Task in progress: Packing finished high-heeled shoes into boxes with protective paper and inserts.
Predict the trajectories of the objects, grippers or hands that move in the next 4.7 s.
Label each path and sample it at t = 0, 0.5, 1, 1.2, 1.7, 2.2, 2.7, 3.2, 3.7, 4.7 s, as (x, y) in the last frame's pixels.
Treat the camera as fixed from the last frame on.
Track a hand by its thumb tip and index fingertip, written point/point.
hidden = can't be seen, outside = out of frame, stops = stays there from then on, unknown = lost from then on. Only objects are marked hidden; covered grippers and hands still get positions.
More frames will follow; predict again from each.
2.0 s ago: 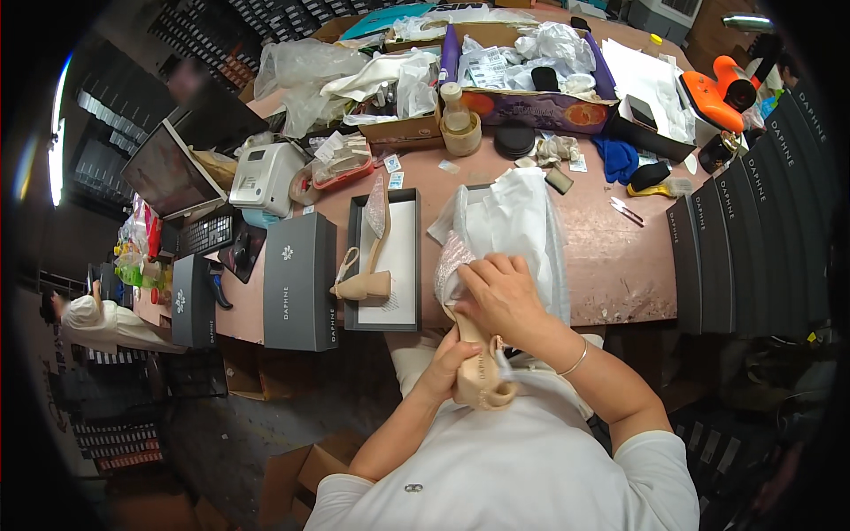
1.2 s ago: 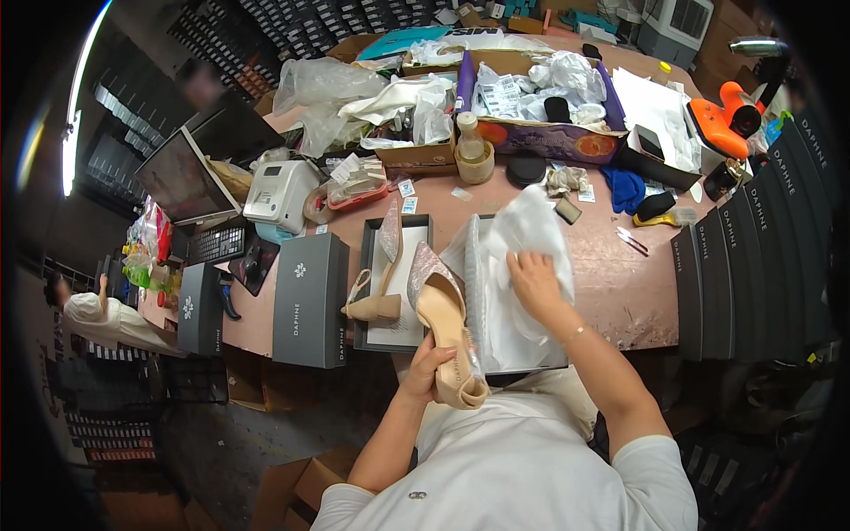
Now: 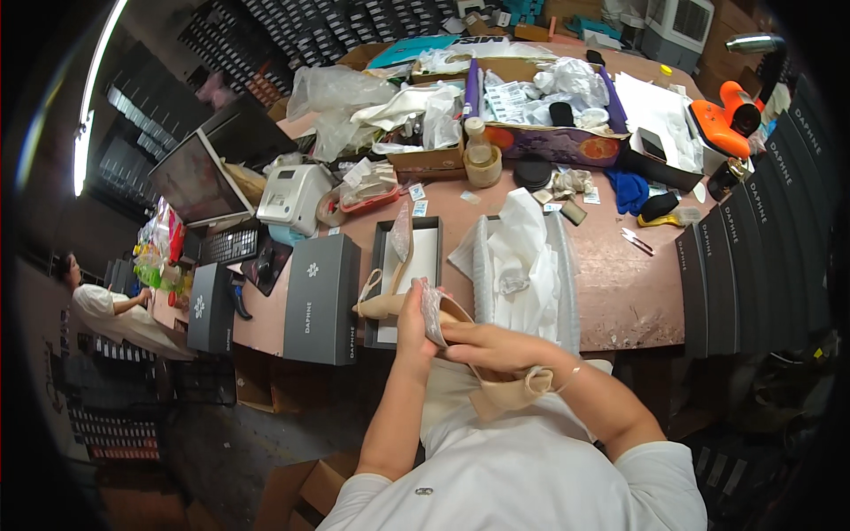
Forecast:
beige high-heeled shoe with glitter toe: (471, 352) (469, 337) (472, 351) (468, 344) (466, 349) (457, 352) (430, 340) (442, 329) (429, 344) (483, 345)
white paper toe stuffing wad: (511, 280) (511, 280) (511, 280) (511, 280) (511, 280) (511, 280) (511, 280) (511, 280) (511, 280) (457, 309)
left hand: (416, 279)/(431, 279) (420, 273)/(445, 273) (420, 282)/(442, 279) (418, 272)/(436, 274) (425, 274)/(446, 273) (421, 277)/(441, 273) (413, 263)/(436, 254) (396, 270)/(420, 265) (429, 337)/(445, 332) (456, 315)/(466, 301)
right hand: (452, 342)/(445, 326) (455, 314)/(445, 297) (442, 319)/(434, 295) (470, 329)/(462, 318) (455, 319)/(456, 305) (476, 345)/(463, 334) (468, 363)/(453, 338) (479, 390)/(461, 336) (497, 316)/(485, 280) (476, 328)/(464, 293)

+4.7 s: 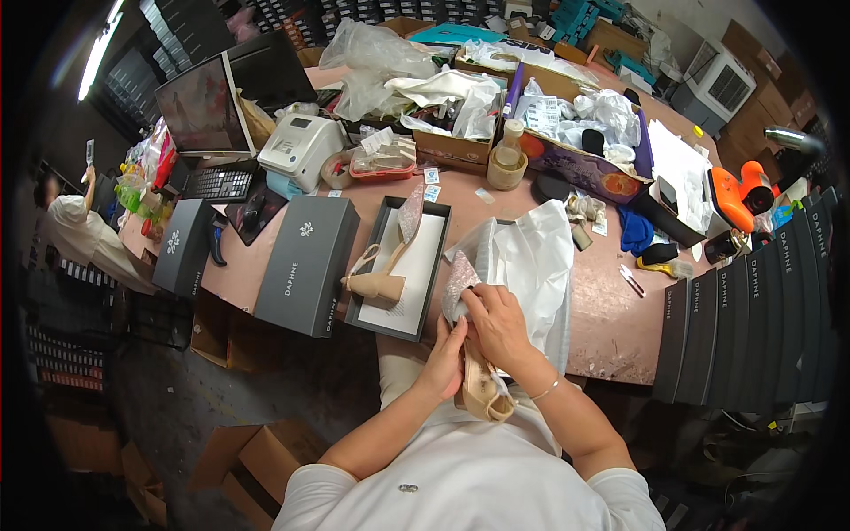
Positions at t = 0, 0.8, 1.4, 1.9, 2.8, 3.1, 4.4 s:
beige high-heeled shoe with glitter toe: (473, 348) (462, 327) (459, 322) (473, 319) (524, 300) (538, 295) (521, 329)
beige high-heeled shoe with glitter toe: (394, 252) (394, 252) (394, 252) (394, 252) (406, 284) (419, 280) (454, 324)
white paper toe stuffing wad: (458, 308) (459, 291) (452, 283) (473, 285) (530, 274) (546, 261) hidden
left hand: (453, 313)/(462, 300) (456, 324)/(464, 300) (454, 305)/(468, 296) (473, 301)/(480, 298) (396, 290)/(394, 285) (407, 294)/(409, 277) (424, 339)/(437, 318)
right hand: (468, 329)/(467, 292) (484, 306)/(499, 255) (470, 405)/(470, 362) (478, 408)/(496, 334) (517, 327)/(514, 317) (531, 328)/(528, 310) (528, 343)/(522, 322)

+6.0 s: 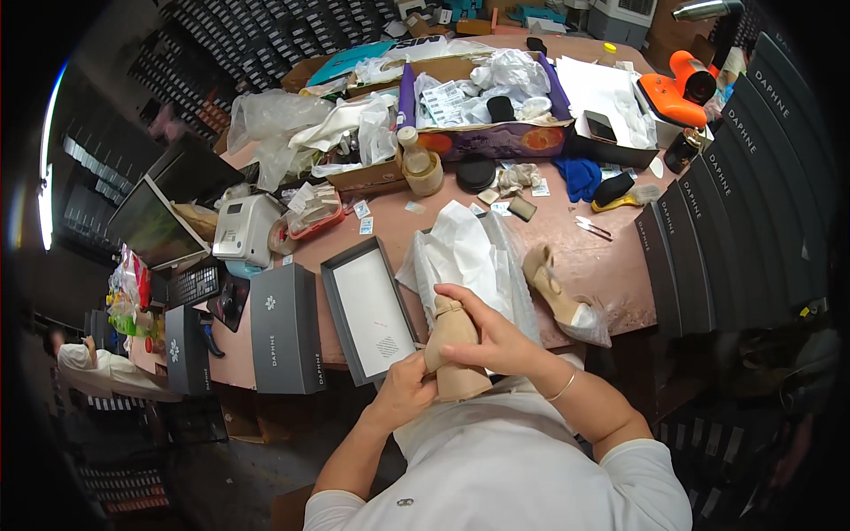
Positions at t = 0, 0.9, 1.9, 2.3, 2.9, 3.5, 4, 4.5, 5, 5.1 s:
beige high-heeled shoe with glitter toe: (453, 348) (459, 392) (461, 410) (473, 437) (471, 444) (472, 446) (473, 446) (472, 445) (467, 447) (474, 441)
small beige cleaning eraser: (487, 196) (487, 196) (493, 297) (498, 426) (484, 424) (480, 410) (512, 407) (488, 420) (474, 430) (497, 421)
left hand: (442, 373)/(451, 352) (458, 406)/(454, 338) (451, 427)/(459, 370) (467, 453)/(476, 397) (462, 455)/(478, 406) (463, 458)/(486, 410) (460, 462)/(485, 414) (460, 459)/(485, 412) stops
right hand: (444, 343)/(438, 288) (456, 351)/(443, 348) (506, 292)/(509, 297) (493, 434)/(503, 426) (485, 435)/(492, 425) (484, 412)/(490, 403) (516, 418)/(521, 412) (498, 430)/(504, 422) (491, 437)/(500, 427) (498, 434)/(507, 424)

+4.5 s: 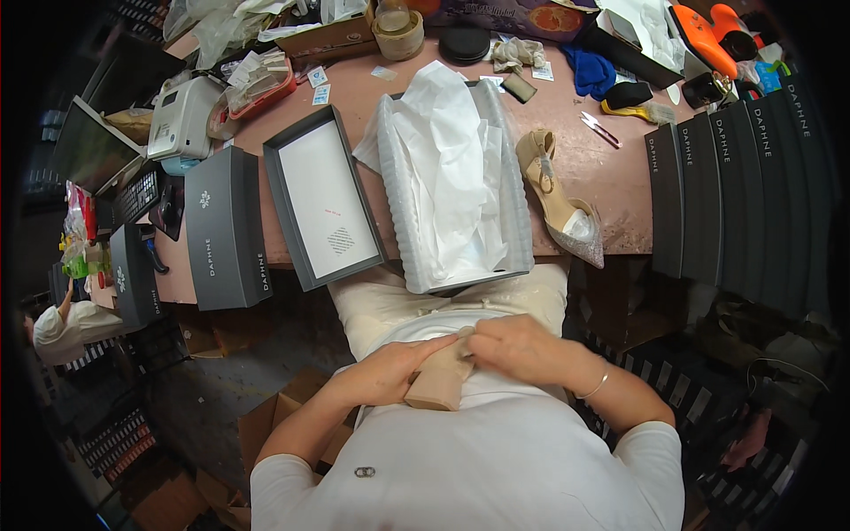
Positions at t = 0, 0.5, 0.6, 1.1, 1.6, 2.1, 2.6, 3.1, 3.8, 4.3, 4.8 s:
beige high-heeled shoe with glitter toe: (442, 370) (436, 373) (445, 367) (438, 374) (443, 366) (447, 365) (439, 376) (448, 369) (445, 364) (436, 371) (433, 349)
small beige cleaning eraser: (466, 348) (450, 361) (478, 349) (451, 358) (461, 357) (495, 325) (452, 349) (484, 360) (491, 294) (446, 364) (500, 303)
left hand: (428, 386)/(460, 330) (425, 382)/(461, 329) (424, 381)/(461, 328) (429, 379)/(462, 326) (429, 381)/(458, 329) (427, 382)/(453, 329) (425, 380)/(456, 333) (431, 382)/(462, 332) (424, 381)/(456, 327) (430, 385)/(458, 329) (426, 371)/(438, 310)
right hand: (476, 359)/(484, 349) (469, 369)/(480, 356) (476, 363)/(488, 352) (476, 365)/(484, 353) (470, 364)/(478, 349) (488, 342)/(499, 332) (454, 364)/(462, 352) (475, 370)/(483, 360) (477, 318)/(481, 306) (465, 363)/(468, 350) (493, 308)/(501, 299)

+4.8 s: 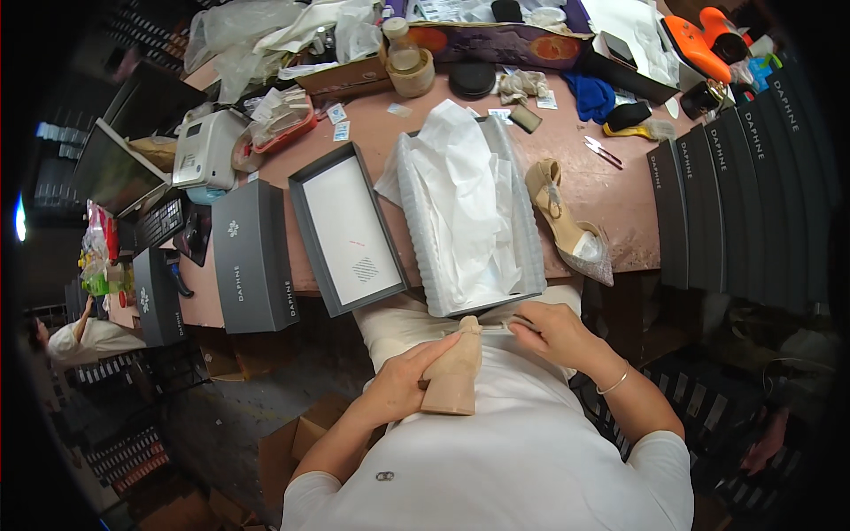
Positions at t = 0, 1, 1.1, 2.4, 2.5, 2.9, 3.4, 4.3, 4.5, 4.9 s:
small beige cleaning eraser: (515, 321) (466, 381) (467, 380) (496, 357) (485, 370) (471, 394) (462, 397) (464, 379) (498, 331) (475, 379)
left hand: (449, 388)/(459, 331) (450, 360)/(466, 342) (451, 359)/(466, 340) (465, 408)/(465, 337) (465, 415)/(476, 340) (475, 419)/(488, 346) stops
right hand: (510, 328)/(518, 319) (467, 392)/(476, 383) (456, 389)/(465, 379) (490, 366)/(492, 354) (485, 382)/(484, 367) (492, 391)/(489, 384) (489, 391)/(486, 383) (476, 394)/(486, 383) (499, 356)/(509, 347) (479, 390)/(484, 380)

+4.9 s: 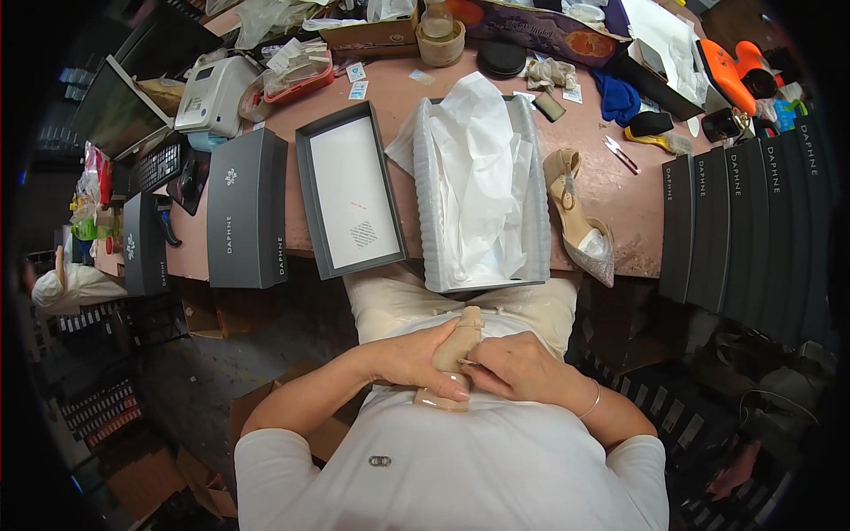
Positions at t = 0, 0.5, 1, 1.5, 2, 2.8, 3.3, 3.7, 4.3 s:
small beige cleaning eraser: (469, 362) (451, 360) (477, 372) (461, 368) (491, 345) (489, 339) (458, 365) (489, 329) (489, 315)
right hand: (471, 374)/(478, 364) (465, 375)/(474, 365) (476, 381)/(485, 371) (480, 369)/(486, 359) (493, 364)/(500, 355) (490, 364)/(497, 355) (472, 377)/(479, 369) (485, 352)/(493, 340) (489, 335)/(498, 325)

